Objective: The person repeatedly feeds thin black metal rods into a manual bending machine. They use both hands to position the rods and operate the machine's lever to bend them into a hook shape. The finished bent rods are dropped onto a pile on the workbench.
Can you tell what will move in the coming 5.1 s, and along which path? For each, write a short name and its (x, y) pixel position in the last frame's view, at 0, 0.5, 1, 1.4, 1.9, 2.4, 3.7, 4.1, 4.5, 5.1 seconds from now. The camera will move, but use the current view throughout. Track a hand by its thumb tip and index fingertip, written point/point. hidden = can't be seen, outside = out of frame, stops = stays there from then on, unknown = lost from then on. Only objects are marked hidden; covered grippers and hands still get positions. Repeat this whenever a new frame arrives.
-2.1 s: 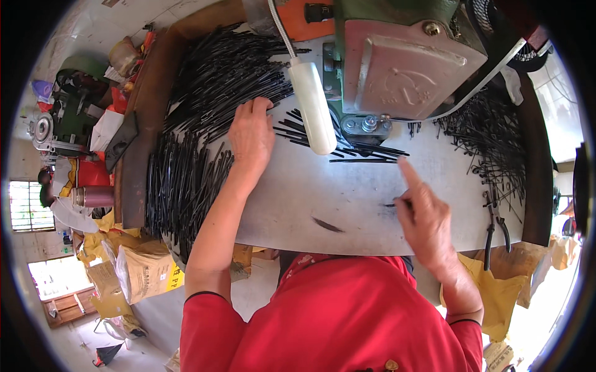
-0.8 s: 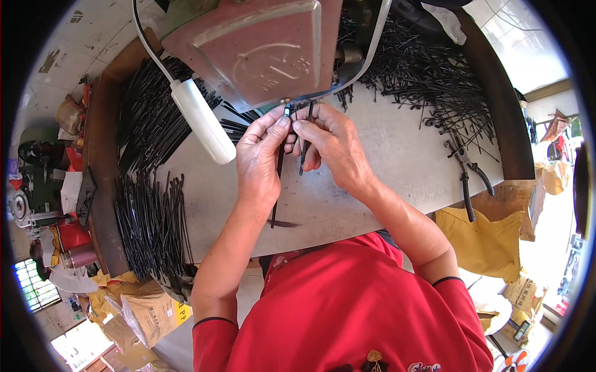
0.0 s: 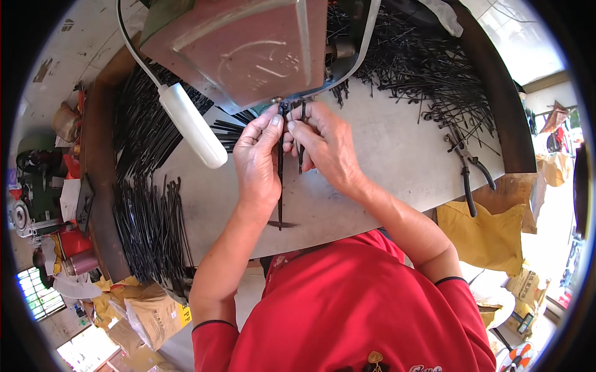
short black metal rod: (302, 139) (300, 136) (301, 135) (310, 137) hidden hidden (323, 101) (326, 103) (322, 103) hidden
long black metal rib: (280, 170) (282, 170) (283, 169) (263, 177) (286, 195) (278, 203) (250, 122) stops
left hand: (278, 119)/(279, 109) (279, 120)/(278, 110) (281, 119)/(279, 108) (275, 116)/(274, 113) (274, 156)/(270, 146) (285, 176)/(282, 158) (251, 118)/(245, 116) (251, 121)/(244, 121) stops
right hand: (297, 124)/(296, 126) (297, 122)/(294, 123) (297, 122)/(294, 123) (296, 116)/(298, 124) (282, 133)/(284, 130) (289, 153)/(290, 151) (341, 95)/(322, 97) (344, 94)/(325, 98) (335, 95)/(318, 101) unknown

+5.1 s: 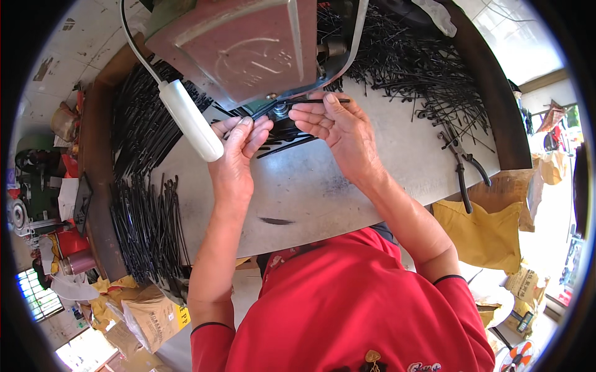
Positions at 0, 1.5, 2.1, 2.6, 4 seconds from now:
short black metal rod: hidden (319, 97) (319, 101) (310, 101) (267, 188)
long black metal rib: (247, 121) (249, 118) (248, 119) (243, 112) (274, 166)
left hand: (245, 120)/(241, 121) (248, 118)/(242, 119) (246, 121)/(240, 121) (244, 112)/(241, 110) (275, 112)/(273, 109)

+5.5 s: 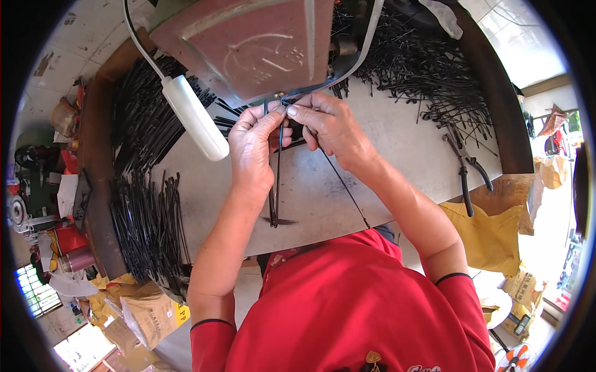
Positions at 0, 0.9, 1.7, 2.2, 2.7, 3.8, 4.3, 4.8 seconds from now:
short black metal rod: (271, 193) (270, 193) (276, 194) (268, 195) (271, 195) (275, 196) (298, 200) (296, 201)
long black metal rib: (278, 167) (277, 166) (283, 166) (276, 168) (278, 167) (281, 166) (303, 177) (308, 173)
left hand: (280, 108)/(277, 108) (280, 107)/(278, 106) (281, 109)/(277, 106) (279, 110)/(279, 109) (278, 106)/(277, 106) (279, 108)/(275, 108) (289, 128)/(280, 130) (295, 123)/(283, 125)
right hand: (295, 109)/(292, 118) (296, 108)/(291, 116) (297, 107)/(291, 113) (296, 109)/(296, 119) (296, 107)/(293, 116) (296, 109)/(294, 118) (308, 126)/(301, 131) (309, 127)/(302, 132)

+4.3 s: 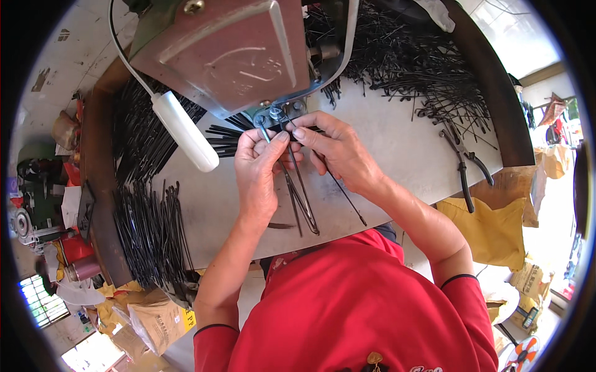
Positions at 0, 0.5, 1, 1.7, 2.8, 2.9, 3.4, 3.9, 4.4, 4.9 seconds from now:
short black metal rod: (294, 205) (292, 205) (296, 200) (274, 213) hidden hidden hidden hidden hidden hidden
long black metal rib: (298, 181) (303, 178) (306, 168) (288, 182) hidden hidden hidden hidden hidden hidden
long thin black wire rod: (331, 175) (333, 173) (326, 170) (313, 181) (185, 219) stops
short thin hooked wire: hidden hidden hidden hidden (364, 152) (363, 153) (339, 145) (288, 157) hidden hidden
short black metal rod: hidden hidden hidden hidden (303, 145) (304, 150) (296, 154) (263, 150) (263, 120) (270, 120)
short black metal rod: hidden hidden hidden hidden hidden (303, 160) (310, 163) (289, 160) stops
left hand: (282, 133)/(273, 136) (287, 128)/(275, 131) (280, 119)/(268, 125) (269, 125)/(257, 128) (289, 170)/(289, 157) (292, 168)/(293, 154) (294, 157)/(298, 148) (260, 144)/(264, 137) (263, 120)/(265, 112) (269, 126)/(270, 113)
right hand: (300, 131)/(295, 135) (301, 132)/(295, 136) (294, 122)/(288, 130) (288, 126)/(281, 132) (379, 156)/(382, 154) (382, 153)/(385, 152) (352, 157)/(349, 146) (302, 159)/(302, 160) (303, 133)/(299, 122) (303, 131)/(294, 117)

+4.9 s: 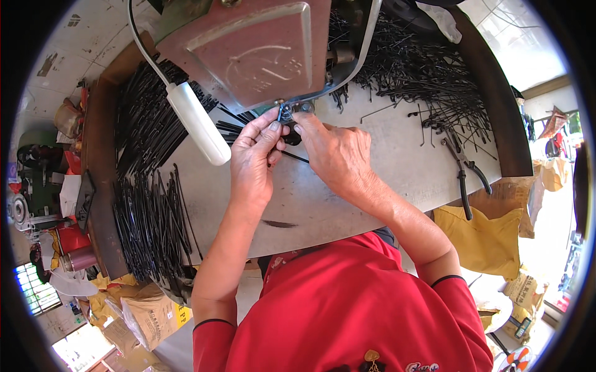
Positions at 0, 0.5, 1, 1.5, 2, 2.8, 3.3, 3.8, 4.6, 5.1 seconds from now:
short thin hooked wire: hidden hidden hidden hidden (327, 133) (316, 156) (299, 109) (299, 109) hidden hidden
short black metal rod: (278, 119) (280, 119) (281, 118) (294, 130) (309, 144) (332, 166) (308, 138) stops
left hand: (278, 125)/(278, 112) (277, 124)/(279, 111) (278, 124)/(281, 112) (276, 118)/(279, 112) (292, 144)/(289, 137) (211, 110)/(209, 103) (277, 124)/(273, 112) stops
right hand: (310, 132)/(302, 118) (313, 137)/(306, 122) (312, 137)/(307, 126) (305, 128)/(304, 122) (329, 134)/(322, 131) (320, 161)/(321, 166) (302, 122)/(297, 126) (302, 122)/(296, 123) (297, 122)/(296, 126) (299, 119)/(296, 128)

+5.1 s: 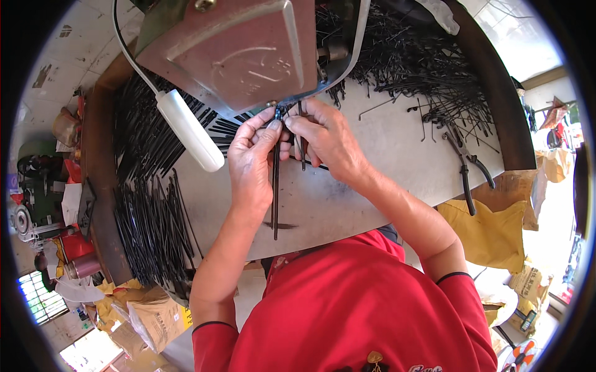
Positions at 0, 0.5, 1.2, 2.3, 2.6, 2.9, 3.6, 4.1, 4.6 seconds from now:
short black metal rod: (302, 136) (304, 137) (306, 135) (297, 125) (313, 104) (318, 102) (321, 101) (321, 101) (314, 91)
long black metal rib: (276, 179) (272, 179) (271, 182) (284, 152) (258, 133) (243, 125) (246, 127) (247, 126) (245, 117)
left hand: (276, 121)/(274, 111) (275, 122)/(275, 111) (276, 122)/(276, 113) (289, 167)/(283, 144) (243, 139)/(233, 126) (245, 124)/(236, 121) (249, 123)/(242, 123) (250, 122)/(244, 121) (244, 118)/(239, 113)
right hand: (295, 117)/(293, 127) (296, 118)/(292, 128) (292, 119)/(296, 127) (291, 141)/(291, 134) (319, 100)/(316, 105) (325, 98)/(320, 99) (327, 97)/(322, 97) (329, 97)/(324, 98) (327, 84)/(320, 91)

